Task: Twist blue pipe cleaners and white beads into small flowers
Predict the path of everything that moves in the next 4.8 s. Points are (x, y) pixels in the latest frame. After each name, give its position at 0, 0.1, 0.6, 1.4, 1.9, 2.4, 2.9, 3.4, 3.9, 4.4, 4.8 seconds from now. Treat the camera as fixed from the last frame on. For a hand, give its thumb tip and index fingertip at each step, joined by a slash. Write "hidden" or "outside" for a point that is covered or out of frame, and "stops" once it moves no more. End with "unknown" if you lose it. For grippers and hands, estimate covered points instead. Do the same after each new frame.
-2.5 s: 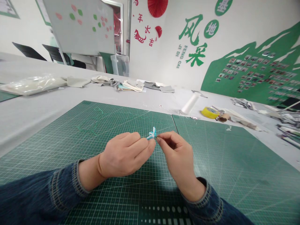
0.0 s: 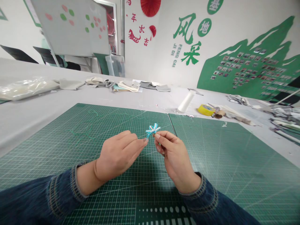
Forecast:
blue and white beaded flower on a wire stem: (153, 131) (153, 130) (149, 133) (144, 136) (140, 145) (131, 155) (151, 131) (154, 129) (152, 131) (150, 132) (148, 134)
left hand: (142, 145)/(144, 145) (141, 146)/(146, 144) (146, 151)/(151, 149) (140, 142)/(144, 139) (138, 138)/(139, 139) (135, 145)/(135, 147) (149, 139)/(142, 143) (146, 144)/(150, 143) (143, 145)/(148, 144) (144, 145)/(148, 145) (143, 147)/(149, 143)
right hand: (155, 135)/(156, 139) (156, 135)/(157, 139) (151, 137)/(152, 141) (150, 143)/(147, 146) (147, 146)/(143, 149) (142, 155)/(135, 155) (154, 136)/(155, 139) (156, 134)/(157, 137) (154, 135)/(155, 139) (153, 136)/(153, 139) (154, 138)/(153, 141)

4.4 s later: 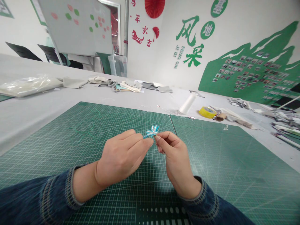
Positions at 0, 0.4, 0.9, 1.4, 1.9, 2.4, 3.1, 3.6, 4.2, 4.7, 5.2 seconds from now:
blue and white beaded flower on a wire stem: (153, 133) (151, 134) (145, 134) (144, 144) (133, 152) (140, 150) (157, 129) (155, 130) (151, 134) (147, 134) (146, 143)
left hand: (147, 145)/(151, 145) (146, 147)/(152, 143) (143, 143)/(149, 140) (141, 138)/(143, 138) (137, 141)/(137, 142) (143, 148)/(143, 147) (149, 142)/(149, 144) (147, 146)/(151, 144) (145, 146)/(151, 143) (143, 142)/(148, 140) (142, 139)/(144, 138)
right hand: (156, 137)/(155, 139) (157, 138)/(155, 141) (154, 143)/(151, 147) (150, 145)/(147, 149) (143, 153)/(138, 156) (150, 149)/(147, 152) (160, 135)/(160, 138) (158, 135)/(158, 138) (157, 138)/(155, 142) (155, 142)/(152, 146) (152, 144)/(149, 148)

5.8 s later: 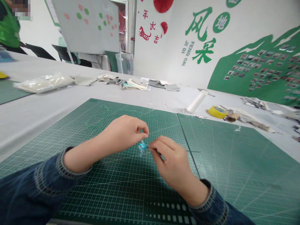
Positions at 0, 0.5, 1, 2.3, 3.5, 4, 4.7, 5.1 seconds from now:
blue and white beaded flower on a wire stem: (142, 146) (159, 132) (165, 127) (161, 130) (145, 148) (167, 125) (155, 132) (144, 147)
left hand: (144, 134)/(146, 137) (155, 138)/(152, 140) (159, 140)/(161, 141) (155, 141)/(160, 139) (150, 137)/(150, 137) (160, 140)/(159, 143) (154, 140)/(159, 139) (149, 136)/(149, 139)
right hand: (152, 147)/(149, 152) (163, 136)/(163, 139) (168, 132)/(168, 134) (168, 135)/(163, 139) (156, 147)/(151, 148) (168, 131)/(168, 134) (163, 137)/(159, 142) (153, 145)/(149, 150)

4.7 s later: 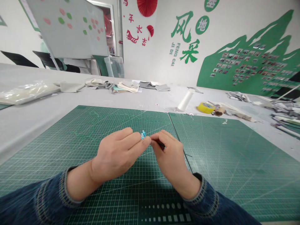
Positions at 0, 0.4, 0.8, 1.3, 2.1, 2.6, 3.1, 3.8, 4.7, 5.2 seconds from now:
blue and white beaded flower on a wire stem: (143, 135) (134, 151) (150, 129) (150, 129) (150, 129) (142, 135) (136, 148) (153, 127) (135, 148) (146, 134)
left hand: (143, 143)/(148, 141) (138, 140)/(139, 142) (147, 137)/(143, 139) (146, 140)/(146, 142) (143, 142)/(144, 143) (141, 142)/(145, 142) (139, 134)/(139, 136) (146, 144)/(150, 141) (139, 136)/(139, 139) (145, 139)/(142, 140)
right hand: (152, 139)/(149, 144) (143, 148)/(140, 153) (152, 136)/(153, 140) (152, 136)/(153, 137) (153, 134)/(153, 135) (148, 142)/(147, 145) (144, 147)/(143, 150) (155, 134)/(156, 137) (146, 145)/(143, 150) (151, 138)/(151, 140)

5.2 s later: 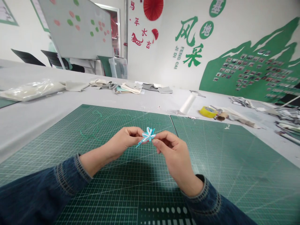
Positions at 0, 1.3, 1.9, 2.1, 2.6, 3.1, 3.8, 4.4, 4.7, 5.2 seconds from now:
blue and white beaded flower on a wire stem: (149, 136) (149, 135) (140, 146) (135, 149) (153, 132) (151, 133) (138, 147) (152, 131) (156, 129) (150, 134)
left hand: (148, 140)/(145, 142) (145, 145)/(149, 143) (139, 138)/(141, 140) (138, 138)/(137, 140) (150, 144)/(147, 147) (149, 151)/(154, 147) (141, 135)/(142, 138) (147, 139)/(146, 141) (148, 142)/(147, 146) (146, 147)/(151, 144)
right hand: (153, 140)/(154, 142) (157, 140)/(153, 144) (149, 146)/(146, 149) (147, 148)/(142, 152) (155, 138)/(156, 140) (155, 138)/(156, 140) (148, 145)/(145, 151) (154, 138)/(155, 140) (157, 135)/(159, 137) (154, 138)/(154, 141)

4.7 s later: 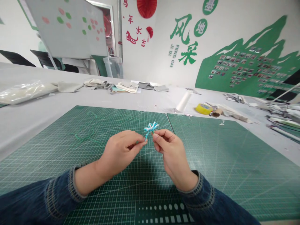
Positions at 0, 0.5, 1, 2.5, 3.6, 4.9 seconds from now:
blue and white beaded flower on a wire stem: (151, 128) (146, 133) (132, 150) (170, 118) (148, 129) (152, 126)
left hand: (144, 141)/(143, 145) (142, 147)/(146, 144) (136, 136)/(136, 138) (96, 122)/(90, 129) (142, 141)/(144, 131) (119, 116)/(128, 119)
right hand: (153, 134)/(154, 136) (149, 137)/(150, 140) (143, 147)/(139, 151) (170, 124)/(170, 124) (150, 137)/(151, 140) (153, 134)/(153, 136)

